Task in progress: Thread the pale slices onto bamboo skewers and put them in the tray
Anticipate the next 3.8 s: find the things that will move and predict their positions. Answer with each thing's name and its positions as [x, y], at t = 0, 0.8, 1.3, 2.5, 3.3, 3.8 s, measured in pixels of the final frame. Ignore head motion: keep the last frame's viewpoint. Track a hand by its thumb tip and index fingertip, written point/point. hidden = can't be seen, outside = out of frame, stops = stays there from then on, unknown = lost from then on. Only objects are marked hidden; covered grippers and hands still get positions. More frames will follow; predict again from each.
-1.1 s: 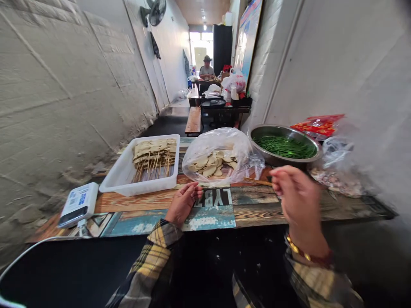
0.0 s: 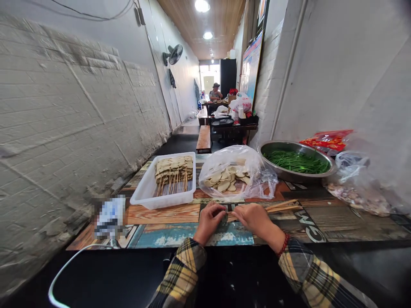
bare bamboo skewer: [252, 211] [269, 207] [288, 202] [244, 185] [246, 196] [248, 196]
left hand: [226, 212]/[226, 210] [221, 209]/[222, 214] [210, 201]/[211, 209] [215, 169]/[215, 169] [224, 182]/[225, 185] [224, 182]/[225, 185]
right hand: [233, 213]/[239, 216] [250, 206]/[255, 210] [274, 198]/[266, 192] [234, 174]/[233, 180] [237, 177]/[232, 179] [237, 177]/[232, 179]

